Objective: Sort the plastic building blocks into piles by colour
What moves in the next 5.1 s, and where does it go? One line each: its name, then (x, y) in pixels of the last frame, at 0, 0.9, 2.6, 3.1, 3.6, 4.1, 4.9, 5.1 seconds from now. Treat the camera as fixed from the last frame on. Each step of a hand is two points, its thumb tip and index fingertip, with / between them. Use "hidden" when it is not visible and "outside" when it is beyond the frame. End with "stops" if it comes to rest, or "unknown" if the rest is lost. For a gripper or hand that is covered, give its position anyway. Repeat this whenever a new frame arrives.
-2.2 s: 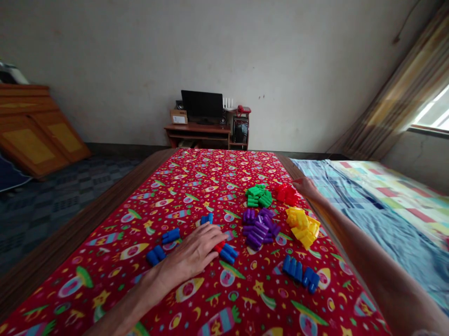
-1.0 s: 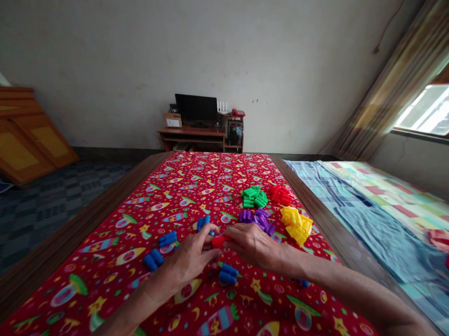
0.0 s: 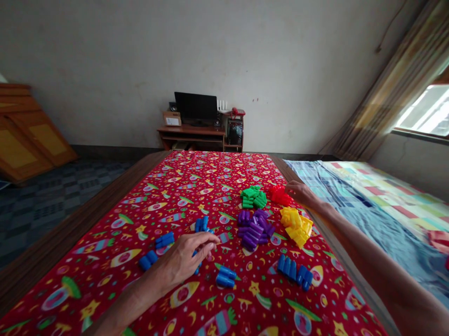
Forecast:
blue plastic block: (226, 277) (226, 277) (226, 277) (216, 265) (288, 252) hidden hidden hidden
blue plastic block: (165, 241) (165, 241) (179, 252) (182, 250) (201, 246) hidden hidden hidden
blue plastic block: (201, 225) (201, 225) (201, 225) (201, 225) (211, 231) hidden hidden hidden
left hand: (214, 243)/(220, 245) (214, 246)/(220, 247) (188, 227)/(194, 223) (192, 272)/(184, 229) (209, 252)/(210, 238) (211, 259)/(216, 239) (203, 296)/(214, 257) (207, 305)/(217, 274)
right hand: (288, 192)/(284, 195) (276, 208)/(277, 206) (268, 194)/(264, 197) (218, 274)/(208, 264) (287, 260)/(280, 247) (235, 268)/(229, 265) (238, 286)/(227, 274) (245, 286)/(235, 285)

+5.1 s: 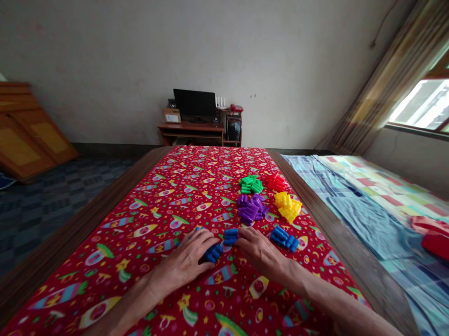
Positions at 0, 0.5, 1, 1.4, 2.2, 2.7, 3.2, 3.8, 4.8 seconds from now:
left hand: (212, 264)/(220, 242) (272, 263)/(278, 244) (223, 242)/(228, 232) (206, 257)/(208, 233) (230, 251)/(231, 241) (267, 229)/(271, 226) (259, 238)/(266, 233) (193, 251)/(199, 240) (279, 256)/(284, 240)
right hand: (243, 249)/(235, 248) (286, 235)/(282, 222) (283, 233)/(275, 226) (235, 253)/(223, 242) (294, 244)/(288, 241) (293, 246)/(284, 239) (295, 236)/(290, 237) (217, 262)/(208, 256) (290, 235)/(285, 229)

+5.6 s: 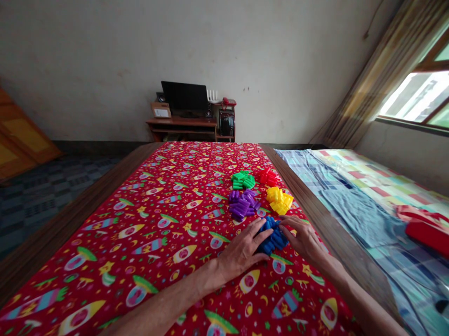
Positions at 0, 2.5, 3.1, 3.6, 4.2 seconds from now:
pile of blue blocks: (272, 236) (272, 238) (272, 238) (258, 243) (240, 250)
pile of green blocks: (243, 181) (243, 181) (243, 181) (243, 181) (203, 187)
pile of red blocks: (267, 178) (267, 178) (267, 178) (244, 178) (215, 177)
pile of purple blocks: (243, 204) (243, 204) (243, 204) (243, 204) (213, 216)
pile of yellow blocks: (279, 200) (279, 200) (279, 200) (256, 201) (229, 202)
left hand: (271, 259)/(273, 231) (163, 224)/(171, 220) (164, 224)/(171, 221) (163, 224)/(170, 220) (180, 233)/(182, 213)

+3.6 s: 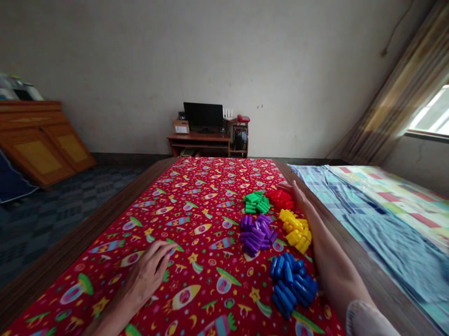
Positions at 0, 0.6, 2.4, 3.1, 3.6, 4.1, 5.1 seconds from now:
pile of blue blocks: (275, 286) (253, 293) hidden hidden hidden hidden hidden
pile of green blocks: (256, 203) (214, 209) hidden hidden hidden hidden hidden
pile of red blocks: (261, 201) (227, 199) hidden hidden hidden hidden hidden
pile of purple blocks: (257, 233) (225, 247) hidden hidden hidden hidden hidden
pile of yellow blocks: (274, 232) (242, 231) hidden hidden hidden hidden hidden
heap of mixed-colour blocks: hidden hidden (165, 250) (163, 257) (158, 251) (155, 253) (149, 274)
left hand: (169, 252)/(177, 247) (186, 268)/(190, 243) (246, 310)/(251, 296) (215, 283)/(223, 264) (121, 273)/(128, 244) (141, 286)/(122, 253) (107, 230)/(118, 218)

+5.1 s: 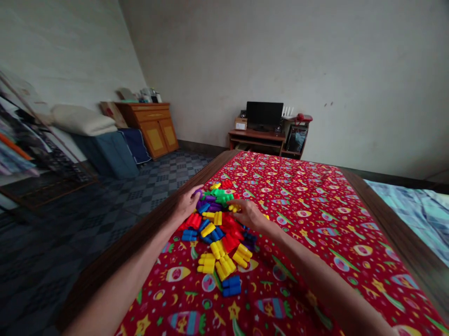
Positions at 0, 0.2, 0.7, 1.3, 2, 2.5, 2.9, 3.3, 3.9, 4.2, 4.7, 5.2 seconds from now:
heap of mixed-colour blocks: (220, 233) (218, 234) (221, 236) (220, 235) (232, 241) (234, 248) (236, 241) (241, 241) (266, 256) (267, 253) (279, 250) (290, 248)
left hand: (199, 193)/(203, 187) (204, 192)/(210, 185) (226, 208)/(233, 195) (228, 181)/(229, 179) (205, 240)/(210, 213) (208, 230)/(210, 206) (237, 220)/(241, 203) (214, 195)/(221, 191) (294, 218)/(301, 215) (234, 250)/(238, 215) (264, 288)/(268, 232) (244, 211)/(244, 197)
right hand: (234, 214)/(228, 207) (236, 219)/(233, 203) (233, 233)/(229, 212) (253, 215)/(250, 204) (263, 189)/(257, 186) (225, 215)/(217, 215) (258, 271)/(245, 254) (307, 218)/(299, 220) (322, 216)/(311, 217) (332, 217)/(321, 218) (332, 217)/(320, 218) (323, 216)/(312, 212)

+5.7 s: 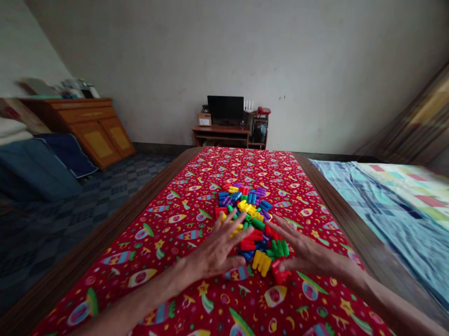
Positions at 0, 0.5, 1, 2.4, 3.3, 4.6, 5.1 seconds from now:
heap of mixed-colour blocks: (250, 226) (244, 213) (239, 216) stops
purple plastic block: hidden hidden hidden hidden (256, 182) (295, 185) (295, 185)
purple plastic block: hidden hidden hidden (237, 182) (237, 182) hidden (246, 186)
left hand: (244, 259)/(252, 228) (238, 210)/(243, 197) (218, 191)/(219, 182) (215, 178)/(218, 180) (217, 181)/(221, 183) (227, 186)/(230, 185) (227, 185)/(229, 185)
right hand: (276, 262)/(266, 224) (260, 205)/(256, 192) (263, 193)/(259, 188) (305, 184)/(303, 184) (254, 188)/(252, 183) (239, 188)/(228, 184) (248, 188)/(243, 182)

